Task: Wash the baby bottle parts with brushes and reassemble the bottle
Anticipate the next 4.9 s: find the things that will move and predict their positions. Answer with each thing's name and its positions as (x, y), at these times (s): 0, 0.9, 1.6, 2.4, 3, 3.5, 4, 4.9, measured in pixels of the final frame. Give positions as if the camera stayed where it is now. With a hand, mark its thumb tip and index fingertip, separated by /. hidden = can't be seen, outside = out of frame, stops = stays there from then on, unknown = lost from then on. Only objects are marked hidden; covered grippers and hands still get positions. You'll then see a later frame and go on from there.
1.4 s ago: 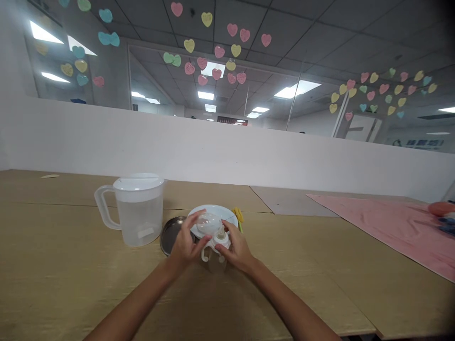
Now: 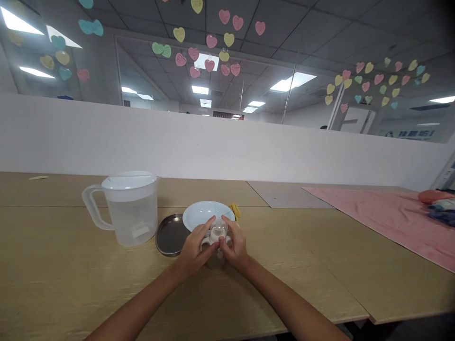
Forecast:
clear dome bottle cap: (218, 229) (217, 229) (219, 227) (227, 217) (220, 221) hidden hidden (206, 221)
white screw collar ring: (218, 237) (217, 239) (216, 236) (215, 237) (216, 236) (216, 233) (218, 233) (222, 183)
clear silicone nipple: (218, 230) (217, 231) (218, 230) (215, 230) (216, 230) (216, 227) (216, 227) (221, 181)
left hand: (217, 243)/(215, 217) (220, 252)/(213, 217) (220, 253)/(210, 216) (222, 255)/(217, 230) (221, 254)/(217, 230) (221, 250)/(217, 236) (222, 252)/(214, 219) (221, 250)/(215, 220)
right hand: (221, 237)/(222, 218) (221, 241)/(220, 218) (219, 235)/(221, 217) (227, 220)/(230, 205) (223, 224)/(221, 213) (211, 240)/(216, 228) (240, 208)/(235, 207) (214, 191)/(217, 179)

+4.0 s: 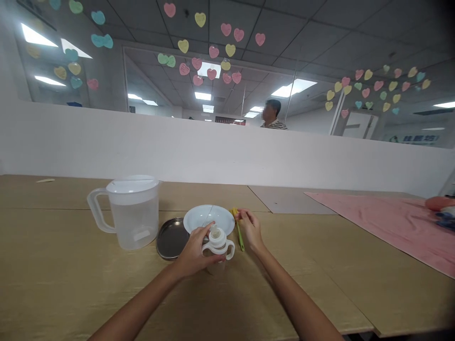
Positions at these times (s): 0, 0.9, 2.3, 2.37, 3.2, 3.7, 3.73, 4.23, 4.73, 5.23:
white screw collar ring: (218, 237) (223, 187) (216, 201) (216, 201) (214, 201) (212, 204) (212, 204) (217, 210) (214, 216) (217, 221)
straw with white weighted ball: hidden (216, 208) (208, 217) (208, 217) hidden hidden hidden hidden hidden hidden
clear silicone nipple: (215, 231) (221, 185) (217, 197) (217, 196) (215, 197) (213, 201) (213, 201) hidden hidden hidden
left hand: (221, 256)/(214, 222) (220, 254)/(215, 224) (221, 254)/(220, 233) (221, 254)/(220, 233) (195, 226)/(194, 211) (197, 226)/(197, 214) (197, 227)/(197, 214) (199, 227)/(200, 218) (199, 227)/(202, 222) (168, 213)/(170, 209)
right hand: (240, 212)/(235, 211) (214, 195)/(217, 183) (208, 201)/(215, 205) (207, 201)/(215, 203) (207, 201)/(213, 199) (205, 208)/(211, 202) (206, 208)/(211, 202) (221, 212)/(215, 212) (223, 219)/(209, 213) (214, 214)/(217, 210)

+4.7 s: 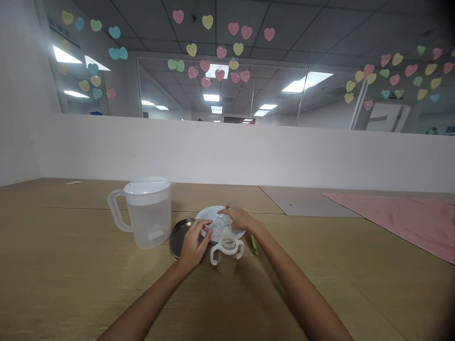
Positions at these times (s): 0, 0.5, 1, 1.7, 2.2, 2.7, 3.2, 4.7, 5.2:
translucent lidded water pitcher: (150, 212) (150, 212) (150, 212) (156, 210) (177, 209) (181, 211) (190, 216) hidden hidden
left hand: (210, 230)/(213, 225) (180, 216)/(182, 211) unknown
right hand: (235, 221)/(220, 216) (225, 217)/(228, 212) (226, 216)/(224, 218) (263, 226)/(260, 228) (259, 228)/(257, 230) stops

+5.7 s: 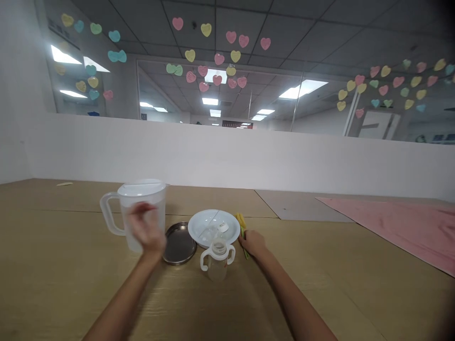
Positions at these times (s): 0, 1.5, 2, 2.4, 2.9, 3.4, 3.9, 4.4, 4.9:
straw with white weighted ball: hidden hidden (216, 224) (222, 219) (225, 218) (223, 218) (214, 217) (212, 221) (213, 222)
yellow sponge brush with green handle: (242, 226) (245, 222) (231, 205) (231, 203) (231, 205) (232, 203) (231, 204) stops
left hand: (174, 209)/(177, 201) (214, 226)/(215, 229) (222, 213)/(220, 219) (220, 205)/(220, 210) (219, 201)/(219, 204) (219, 200)/(216, 202) (218, 195)/(218, 203) (221, 204)/(217, 205) (221, 203)/(222, 206)
right hand: (239, 234)/(245, 240) (252, 235)/(250, 236) (239, 220)/(238, 220) (240, 218)/(241, 223) (236, 221)/(238, 222) stops

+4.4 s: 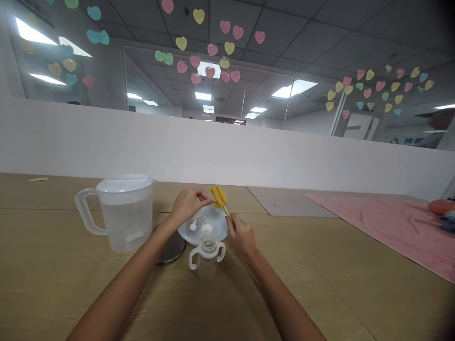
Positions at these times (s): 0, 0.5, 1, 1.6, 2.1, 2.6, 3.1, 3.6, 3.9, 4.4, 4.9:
clear dome bottle cap: (208, 220) (208, 220) (208, 220) (208, 220) (208, 220) (203, 219) (206, 184) (211, 189) (209, 191) (208, 194) (216, 203)
straw with white weighted ball: (195, 221) (196, 222) (205, 219) (162, 226) (163, 240) stops
yellow sponge brush with green handle: (221, 201) (220, 203) (236, 198) (225, 202) (223, 204) (223, 203) (216, 204) (220, 208) stops
left hand: (212, 201)/(208, 202) (211, 200)/(213, 203) (211, 201)/(209, 204) (177, 208)/(173, 210) (173, 222)/(171, 216) (202, 223)/(208, 210) (208, 186)/(204, 176) (210, 197)/(212, 178) (208, 201)/(211, 180) (205, 198)/(207, 184) (211, 205)/(212, 196)

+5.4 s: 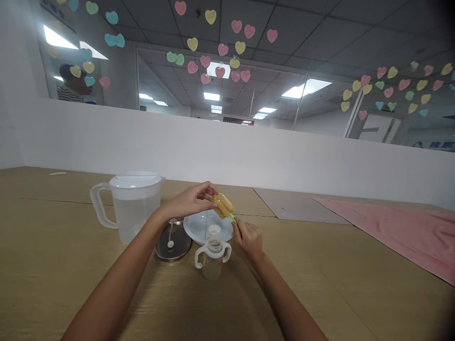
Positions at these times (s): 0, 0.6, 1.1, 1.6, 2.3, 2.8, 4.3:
clear dome bottle cap: (221, 204) (222, 199) (174, 214) (177, 228) stops
clear silicone nipple: hidden hidden hidden hidden hidden (215, 227) (213, 192)
yellow sponge brush with green handle: (227, 209) (231, 205) (231, 203) (230, 203) (231, 202) (234, 201) (225, 206)
left hand: (220, 206)/(218, 197) (222, 203)/(226, 189) (173, 220)/(181, 208) (185, 225)/(185, 215) (214, 238)/(220, 234) (211, 233)/(219, 225) (215, 191)/(214, 191)

